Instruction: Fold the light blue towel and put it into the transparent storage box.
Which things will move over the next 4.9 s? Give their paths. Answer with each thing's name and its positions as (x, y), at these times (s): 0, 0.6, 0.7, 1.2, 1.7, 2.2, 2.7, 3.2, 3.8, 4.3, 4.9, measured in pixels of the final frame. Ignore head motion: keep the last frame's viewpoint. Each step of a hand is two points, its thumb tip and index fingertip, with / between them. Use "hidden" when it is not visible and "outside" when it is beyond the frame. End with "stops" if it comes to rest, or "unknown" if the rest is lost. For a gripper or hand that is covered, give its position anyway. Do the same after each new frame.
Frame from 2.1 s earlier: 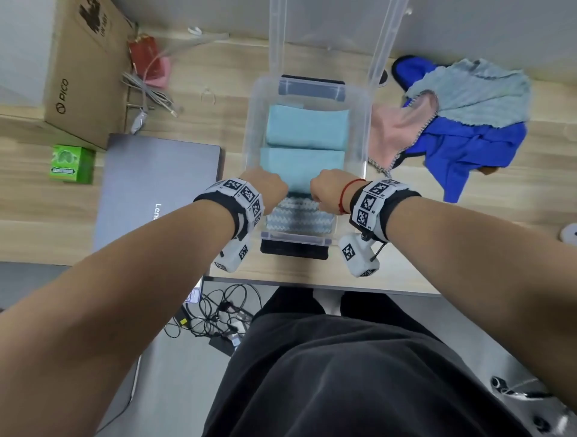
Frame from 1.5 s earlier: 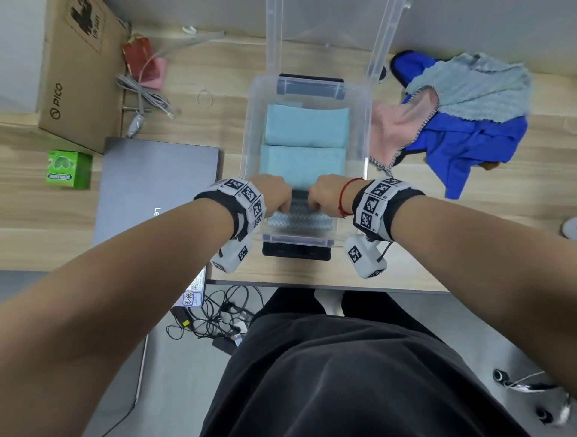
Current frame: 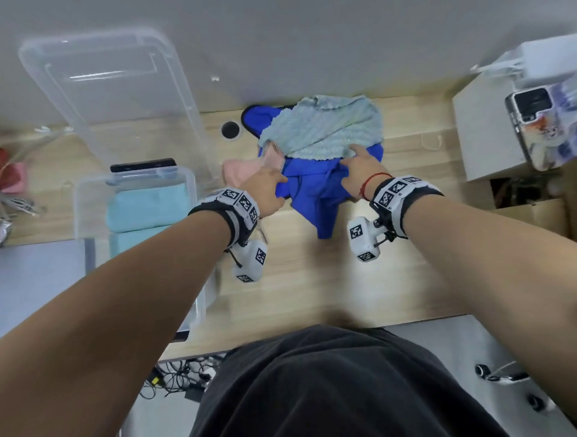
light blue zigzag-knit towel: (323, 127) (315, 126) (312, 125) (320, 108) (335, 189) (332, 274) (329, 240) (327, 268) (327, 277) (323, 266) (327, 264)
left hand: (281, 198)/(284, 177) (290, 182)/(287, 164) (299, 170)/(291, 145) (283, 119)/(294, 101) (289, 180)/(294, 176) (307, 274)/(283, 313) (227, 230)/(237, 260) (268, 277)/(266, 305) (272, 282)/(265, 308) (264, 256)/(262, 280) (282, 259)/(269, 261)
right hand: (348, 178)/(342, 166) (346, 145)/(340, 135) (336, 138)/(329, 132) (374, 66)/(379, 82) (385, 165)/(382, 168) (393, 301)/(411, 319) (458, 250)/(462, 275) (402, 275)/(421, 303) (385, 270)/(392, 287) (369, 236)/(373, 246) (367, 238)/(386, 235)

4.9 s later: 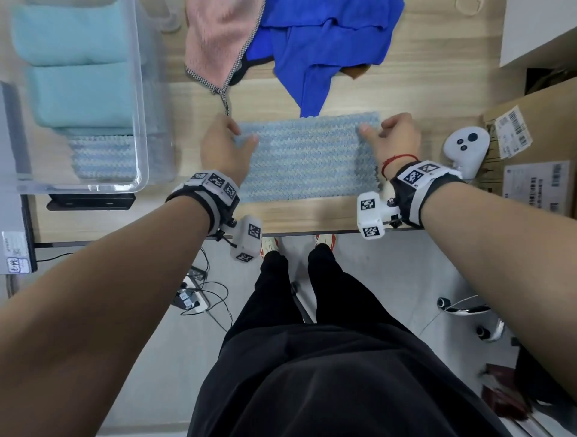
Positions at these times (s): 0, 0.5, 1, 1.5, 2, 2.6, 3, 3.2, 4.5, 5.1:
light blue zigzag-knit towel: (308, 158) (311, 165) (306, 182) (266, 181) (271, 180) (280, 183) (282, 199) (283, 201) (284, 187) (293, 189)
left hand: (254, 134)/(237, 134) (318, 200)/(318, 172) (290, 192)/(280, 184) (275, 227)/(259, 192) (257, 206)/(245, 193) (265, 221)/(267, 204) (266, 245)/(270, 198) (267, 249)/(270, 201) (264, 171)/(239, 194) (267, 179)/(253, 177)
right hand: (360, 123)/(384, 125) (352, 166)/(372, 168) (346, 171)/(348, 159) (268, 174)/(266, 170) (281, 170)/(281, 167) (292, 242)/(291, 204) (318, 234)/(307, 224) (303, 227)/(305, 217) (307, 172)/(326, 168) (310, 174)/(327, 172)

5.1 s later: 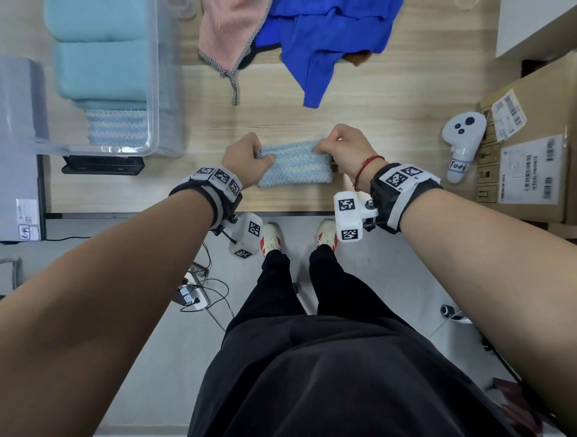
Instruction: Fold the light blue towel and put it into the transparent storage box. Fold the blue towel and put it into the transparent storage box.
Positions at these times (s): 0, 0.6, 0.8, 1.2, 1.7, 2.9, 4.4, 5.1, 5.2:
light blue zigzag-knit towel: (296, 164) (247, 114) (170, 88) (70, 92) (92, 122) (111, 121) stops
plain royal blue towel: (329, 43) (329, 43) (329, 43) (329, 43) (329, 43) (329, 43) (328, 27) (305, 12) (305, 4)
left hand: (271, 156)/(257, 154) (208, 108)/(204, 103) (132, 82)/(126, 72) (43, 79)/(46, 67) (75, 117)/(83, 104) (67, 97)/(83, 102) (268, 33)/(265, 25) (300, 0)/outside outside
right hand: (313, 149)/(329, 146) (283, 91)/(287, 91) (212, 69)/(229, 67) (109, 65)/(108, 70) (133, 98)/(124, 97) (116, 88)/(126, 99) (350, 60)/(337, 35) outside outside

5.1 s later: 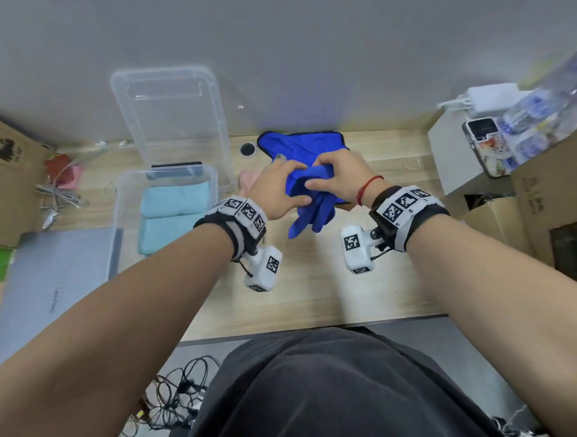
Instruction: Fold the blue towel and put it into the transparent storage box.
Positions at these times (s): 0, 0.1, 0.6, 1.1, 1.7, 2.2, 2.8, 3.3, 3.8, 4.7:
plain royal blue towel: (312, 196) (312, 197) (304, 203) (307, 206) (319, 163) (331, 212) (323, 277) (321, 271) (318, 265) (322, 263)
left hand: (311, 199)/(303, 174) (308, 189)/(302, 187) (284, 162)/(276, 173) (264, 172)/(255, 186) (252, 123)/(246, 148) (273, 197)/(265, 222) (276, 283)/(269, 300) (270, 260)/(266, 275) (265, 248)/(265, 258) (323, 286)/(319, 258)
right hand: (306, 183)/(316, 176) (313, 185)/(320, 174) (350, 173)/(346, 173) (382, 177)/(385, 186) (417, 115)/(406, 132) (403, 193)/(401, 212) (378, 272)/(383, 289) (369, 242)/(370, 250) (363, 230)/(364, 236) (357, 253)/(369, 251)

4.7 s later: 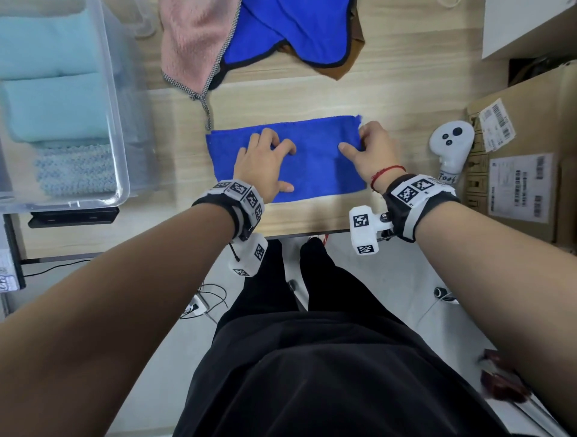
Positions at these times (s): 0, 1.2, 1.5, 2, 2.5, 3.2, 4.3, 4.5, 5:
plain royal blue towel: (293, 158) (240, 168) (239, 170) (245, 168) (271, 172) (293, 194) (293, 185) (292, 183) (290, 179)
left hand: (292, 188)/(289, 152) (243, 204)/(228, 183) (227, 183)/(215, 173) (237, 211)/(234, 186) (261, 221)/(262, 200) (277, 247)/(281, 213) (276, 189)/(265, 189) (270, 174)/(263, 182) (263, 169)/(248, 171)
right hand: (341, 145)/(357, 143) (217, 158)/(223, 154) (253, 155)/(252, 157) (277, 196)/(269, 177) (307, 201)/(298, 180) (322, 236)/(307, 211) (313, 179)/(315, 174) (312, 164)/(314, 165) (309, 161)/(326, 154)

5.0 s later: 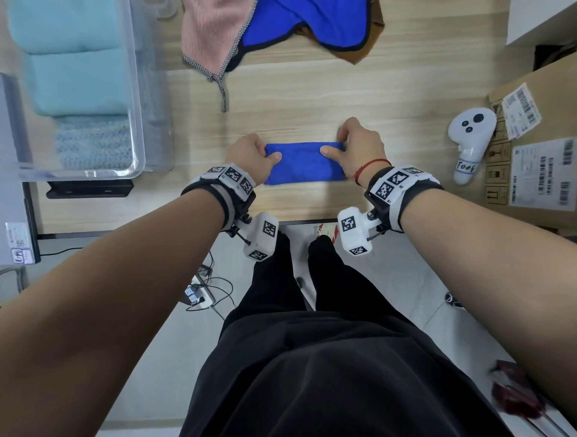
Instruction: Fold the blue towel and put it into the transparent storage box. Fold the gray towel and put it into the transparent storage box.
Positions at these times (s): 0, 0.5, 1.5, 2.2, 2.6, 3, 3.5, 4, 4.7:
plain royal blue towel: (304, 162) (306, 174) (108, 92) (63, 142) (103, 147) (89, 146) (96, 142) (96, 142) hidden
left hand: (276, 152)/(262, 154) (280, 162)/(275, 157) (37, 79)/(48, 66) (2, 122)/outside (57, 137)/(50, 131) (53, 139)/(57, 133) (36, 49)/(27, 55) (173, 9)/(171, 12) (269, 10)/(263, 17)
right hand: (323, 145)/(341, 139) (333, 175)/(342, 167) (144, 86)/(154, 76) (93, 104)/(121, 119) (121, 123)/(140, 108) (112, 140)/(117, 130) (65, 29)/(83, 40) (300, 23)/(298, 22) (334, 52)/(330, 46)

